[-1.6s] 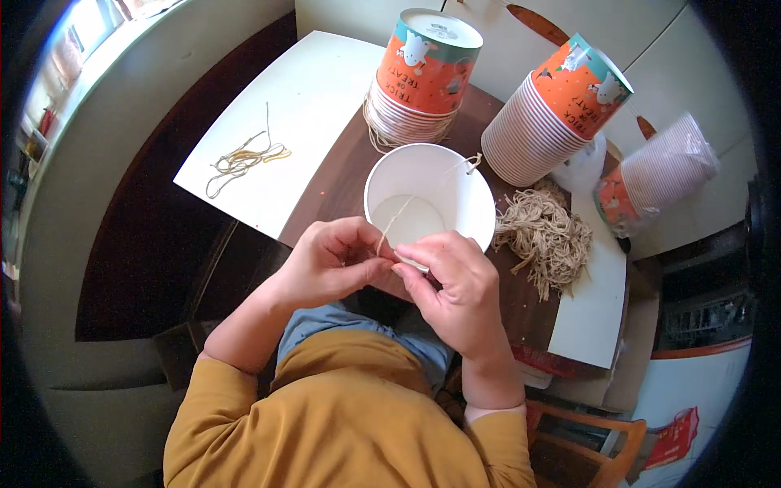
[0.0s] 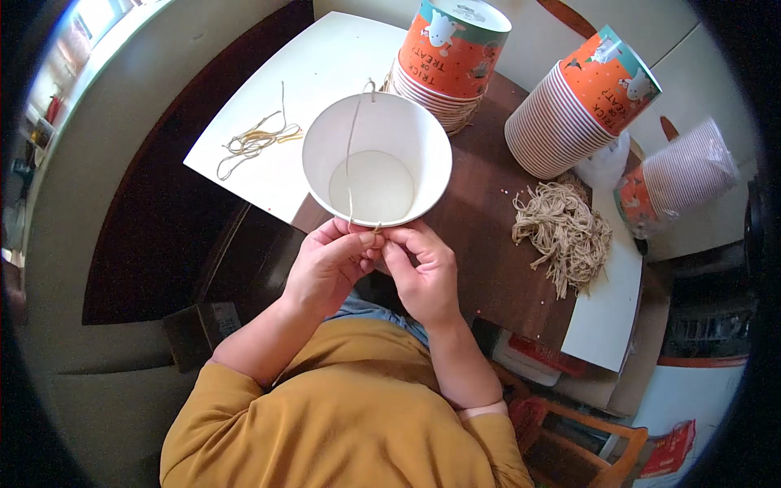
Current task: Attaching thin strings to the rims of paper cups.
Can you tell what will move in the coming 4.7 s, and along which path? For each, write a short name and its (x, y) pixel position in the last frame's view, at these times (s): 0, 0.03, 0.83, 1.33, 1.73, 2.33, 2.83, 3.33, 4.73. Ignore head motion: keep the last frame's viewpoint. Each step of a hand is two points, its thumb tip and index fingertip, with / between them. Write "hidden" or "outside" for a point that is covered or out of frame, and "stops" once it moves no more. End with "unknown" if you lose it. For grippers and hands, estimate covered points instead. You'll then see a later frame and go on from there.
orange Halloween paper cup: (377, 160) (379, 160) (370, 160) (360, 163) (367, 158) (362, 156) (387, 163) (378, 186) (461, 38)
thin beige string: (349, 165) (351, 164) (370, 167) (345, 178) (346, 179) (351, 166) (403, 178) (382, 286) hidden
left hand: (364, 232)/(361, 230) (364, 232)/(360, 230) (371, 242)/(371, 230) (364, 249)/(364, 240) (358, 248)/(359, 247) (364, 251)/(355, 246) (368, 273)/(364, 271) (355, 311)/(365, 296) (442, 112)/(418, 55)
right hand: (384, 242)/(379, 230) (383, 242)/(376, 231) (389, 236)/(380, 228) (396, 229)/(383, 225) (406, 225)/(389, 224) (363, 244)/(368, 234) (393, 241)/(405, 204) (433, 168)/(432, 170) (623, 78)/(641, 67)

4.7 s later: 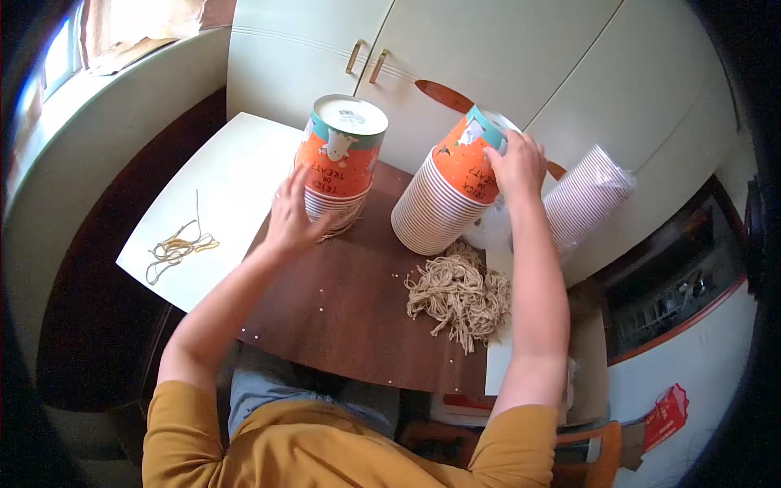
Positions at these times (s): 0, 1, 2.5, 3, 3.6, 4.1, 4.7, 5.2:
orange Halloween paper cup: (476, 155) (362, 257) (370, 314) stops
thin beige string: hidden hidden (382, 301) (386, 286) (426, 291) (426, 302) (420, 299) (419, 290)
left hand: (332, 215)/(309, 166) (348, 319)/(353, 305) (372, 310)/(385, 285) (370, 290)/(376, 287) (329, 274)/(339, 254) (312, 281)/(316, 275) (320, 286)/(327, 274) (319, 290)/(320, 283)
right hand: (494, 149)/(512, 133) (416, 297)/(409, 288) (387, 300)/(380, 297) (387, 290)/(386, 284) (427, 295)/(428, 293) (339, 288)/(339, 292) (334, 281)/(334, 287) (334, 292)/(335, 287)

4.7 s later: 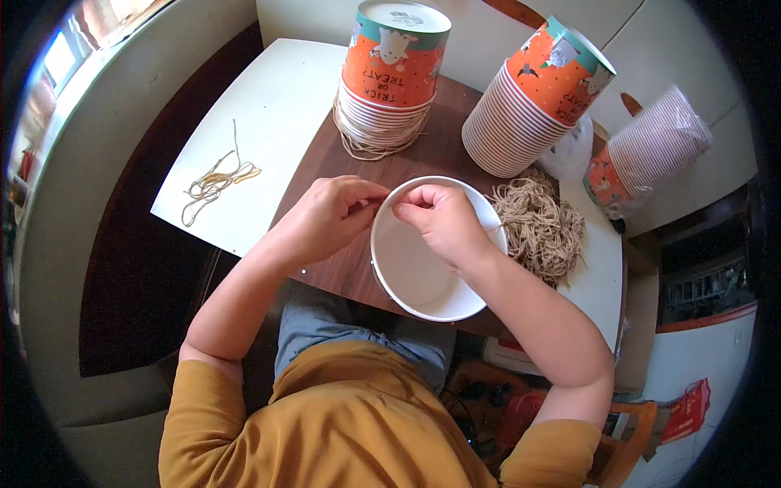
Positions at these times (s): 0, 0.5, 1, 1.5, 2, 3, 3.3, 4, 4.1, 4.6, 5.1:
orange Halloween paper cup: (436, 250) (436, 250) (424, 239) (406, 203) (398, 211) (390, 214) (390, 214) (320, 183) (315, 184) (320, 184) (325, 185)
thin beige string: (494, 228) (494, 217) (370, 239) (384, 256) (373, 274) (364, 272) (364, 273) (335, 257) (334, 263) (343, 254) (349, 254)
left hand: (376, 209)/(384, 195) (375, 214)/(376, 206) (344, 223)/(353, 228) (339, 245)/(350, 244) (371, 288)/(380, 268) (356, 290)/(356, 283) (354, 288)/(355, 282) (330, 258)/(328, 253) (328, 257)/(328, 252) (332, 267)/(332, 252) (336, 269)/(336, 259)
right hand: (393, 203)/(393, 211) (393, 217)/(395, 211) (427, 319)/(447, 260) (393, 276)/(403, 270) (360, 307)/(367, 302) (376, 289)/(381, 275) (381, 287)/(382, 279) (345, 258)/(338, 251) (346, 258)/(335, 248) (360, 252)/(347, 247) (369, 244)/(354, 242)

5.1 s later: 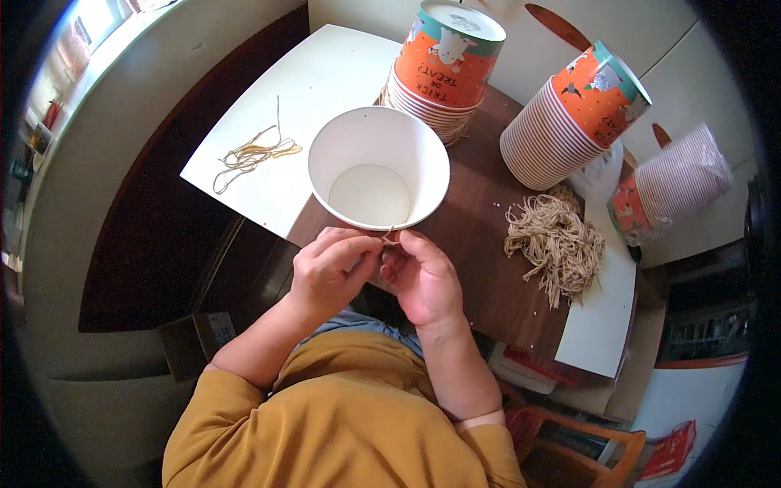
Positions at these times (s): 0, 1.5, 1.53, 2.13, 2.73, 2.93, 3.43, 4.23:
orange Halloween paper cup: (378, 168) (378, 176) (378, 177) (454, 197) (472, 195) stops
thin beige string: (387, 240) (352, 282) (353, 288) (431, 298) (475, 273) (486, 241) (447, 235) (430, 273)
left hand: (372, 254)/(375, 243) (344, 312)/(339, 316) (346, 321)/(341, 322) (395, 345)/(398, 335) (416, 281)/(409, 281) (421, 250)/(405, 261) (444, 212)/(442, 252) (404, 254)/(402, 252)
right hand: (408, 234)/(393, 230) (371, 277)/(368, 264) (372, 276)/(370, 263) (468, 266)/(462, 256) (529, 283)/(520, 286) (536, 249)/(542, 232) (475, 237)/(471, 231) (459, 277)/(462, 249)

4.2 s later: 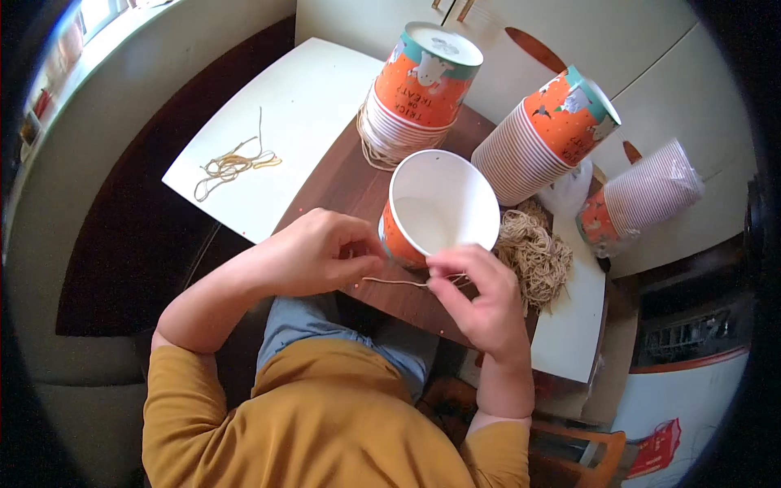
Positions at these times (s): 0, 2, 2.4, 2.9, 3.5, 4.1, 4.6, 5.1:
orange Halloween paper cup: (439, 209) (439, 209) (439, 209) (439, 209) (439, 209) (435, 231) (440, 249) (434, 234)
thin beige string: (403, 282) (498, 277) (499, 276) (498, 275) (498, 272) (399, 269) (473, 195) (382, 251)
left hand: (379, 264)/(376, 262) (379, 233)/(385, 223) (378, 234)/(387, 221) (377, 235)/(384, 222) (382, 237)/(383, 231) (365, 249)/(375, 254) (385, 274)/(392, 274) (369, 267)/(376, 268)
right hand: (430, 286)/(433, 259) (404, 230)/(402, 234) (402, 231)/(401, 234) (400, 229)/(398, 233) (395, 235)/(396, 236) (409, 303)/(419, 278) (380, 265)/(389, 254) (399, 281)/(394, 262)

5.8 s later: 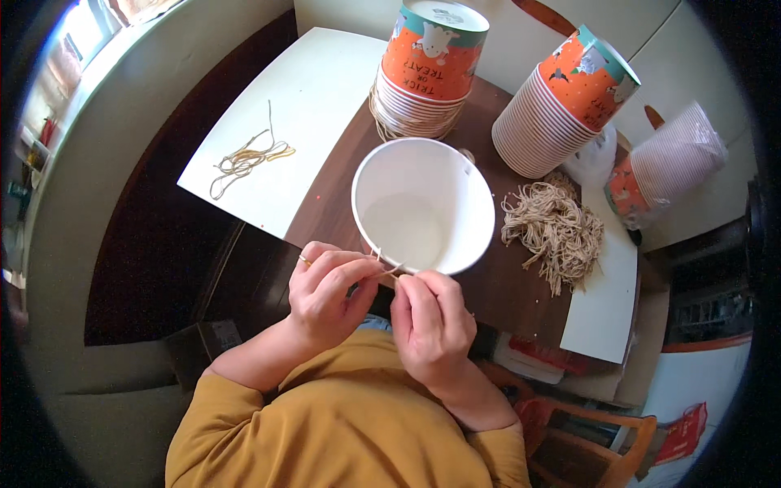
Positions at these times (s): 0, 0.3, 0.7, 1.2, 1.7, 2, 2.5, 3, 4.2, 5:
orange Halloween paper cup: (422, 207) (401, 183) (364, 174) (364, 174) (366, 174) (367, 176) (357, 174) (362, 173) (414, 205) (449, 27)
thin beige string: (390, 266) (381, 186) (339, 180) (343, 185) (353, 186) (351, 189) (330, 189) (342, 184) (339, 244) hidden
left hand: (372, 268)/(373, 265) (373, 251)/(372, 246) (362, 248)/(358, 242) (358, 254)/(358, 242) (365, 258)/(364, 246) (362, 262)/(365, 252) (347, 252)/(345, 247) (355, 254)/(355, 247) (299, 263)/(329, 245) (457, 57)/(392, 2)
right hand: (401, 286)/(407, 274) (405, 260)/(408, 252) (377, 252)/(373, 242) (380, 243)/(368, 235) (385, 243)/(376, 239) (385, 244)/(375, 240) (387, 238)/(372, 235) (384, 243)/(387, 235) (463, 185)/(472, 178) (481, 36)/(477, 30)

